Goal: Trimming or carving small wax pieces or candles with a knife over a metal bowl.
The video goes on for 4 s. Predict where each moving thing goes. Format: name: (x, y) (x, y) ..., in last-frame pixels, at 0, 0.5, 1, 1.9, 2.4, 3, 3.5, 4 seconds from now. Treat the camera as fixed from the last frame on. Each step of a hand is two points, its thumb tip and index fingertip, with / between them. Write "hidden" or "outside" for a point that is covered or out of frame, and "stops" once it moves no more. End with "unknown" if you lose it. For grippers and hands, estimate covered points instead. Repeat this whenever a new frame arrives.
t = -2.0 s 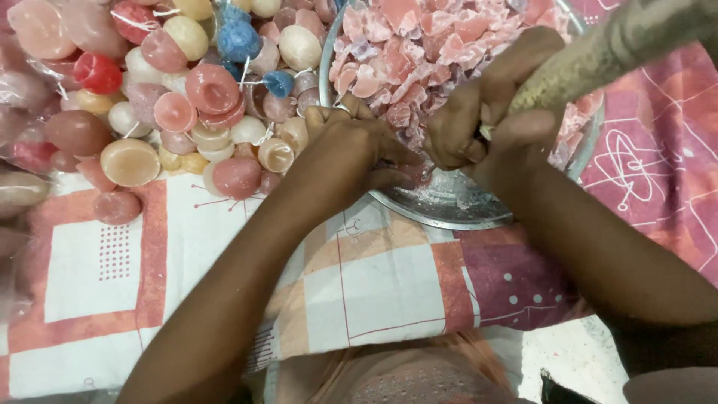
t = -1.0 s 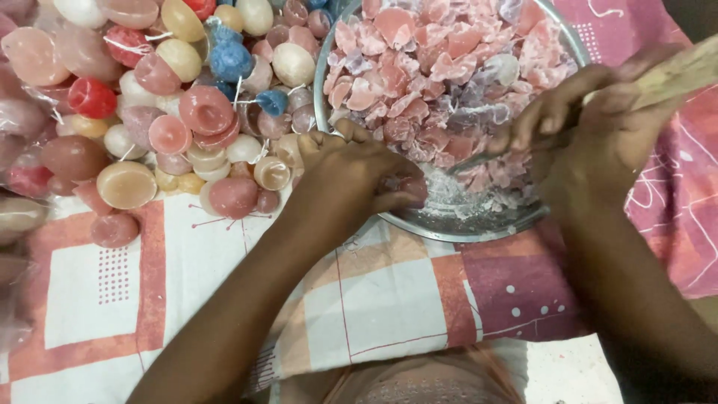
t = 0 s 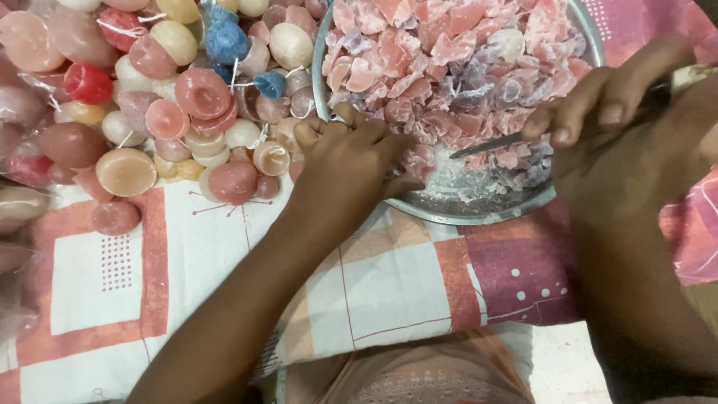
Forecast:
long knife with pale handle: (639, 95) (594, 103) (586, 91) (594, 104) (585, 218) (713, 25) (663, 113) (650, 34)
left hand: (418, 178)/(404, 148) (423, 188)/(398, 165) (420, 187)/(398, 165) (418, 189)/(395, 155) (425, 180)/(407, 133) (381, 43)/(386, 16) (378, 83)/(387, 53) (246, 392)/(234, 366)
right hand: outside/(614, 134) (685, 109)/(566, 135) (610, 92)/(539, 124) (576, 91)/(585, 64) (614, 230)/(583, 203) outside (689, 84)/(675, 89) (628, 18)/(639, 12)

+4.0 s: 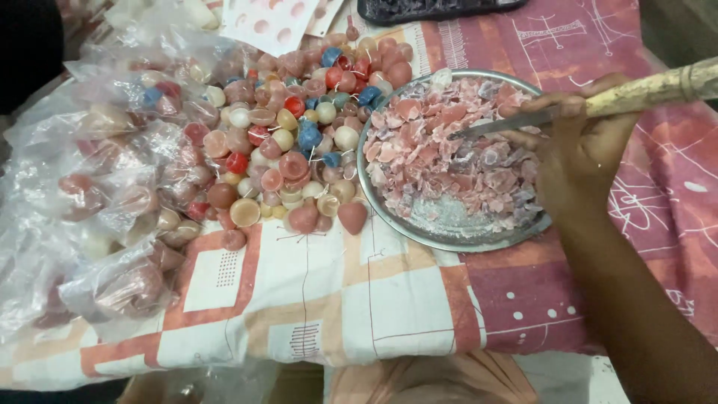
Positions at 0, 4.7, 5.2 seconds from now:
round dusty-pink wax dome: (303, 218) (276, 244) (266, 244)
small pink wax cup: (233, 239) (233, 239) (211, 232)
left hand: (281, 368)/(276, 346) (270, 253)/(251, 223) (218, 240)/(188, 222)

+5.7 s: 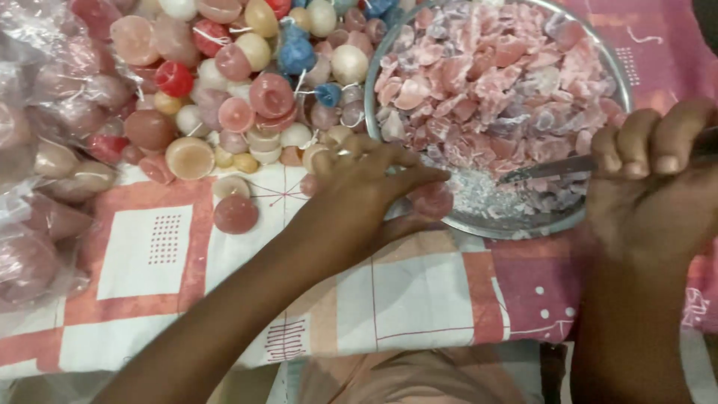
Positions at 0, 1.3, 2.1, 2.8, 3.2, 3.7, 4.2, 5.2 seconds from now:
long knife with pale handle: hidden (526, 80) (591, 82) (699, 89) outside (717, 87) (702, 151) (560, 93)
metal bowl of wax chips: (499, 112) (499, 112) (499, 112) (519, 115) (527, 128) (500, 121) stops
small pink wax cup: (432, 199) (476, 194) (481, 192) (510, 179) (510, 179) (510, 179) (497, 189) hidden
left hand: (429, 227)/(435, 175) (471, 206)/(480, 184) (477, 209)/(484, 178) (452, 223)/(455, 188) (485, 241)/(473, 222) (499, 227)/(488, 190) (496, 213)/(493, 174) (480, 209)/(472, 186)

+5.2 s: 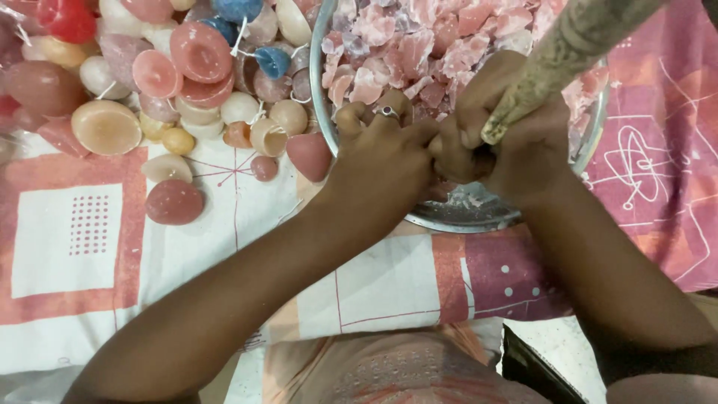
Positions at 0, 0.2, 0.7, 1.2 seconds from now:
long knife with pale handle: (538, 84) (550, 98) (634, 91) (684, 187)
small pink wax cup: hidden hidden (452, 169) (457, 200)
left hand: (435, 193)/(428, 168) (440, 191)/(430, 170) (442, 178)/(443, 166) (456, 226)/(469, 184)
right hand: (562, 103)/(489, 133) (544, 116)/(485, 144) (693, 112)/(588, 111) outside/(674, 159)

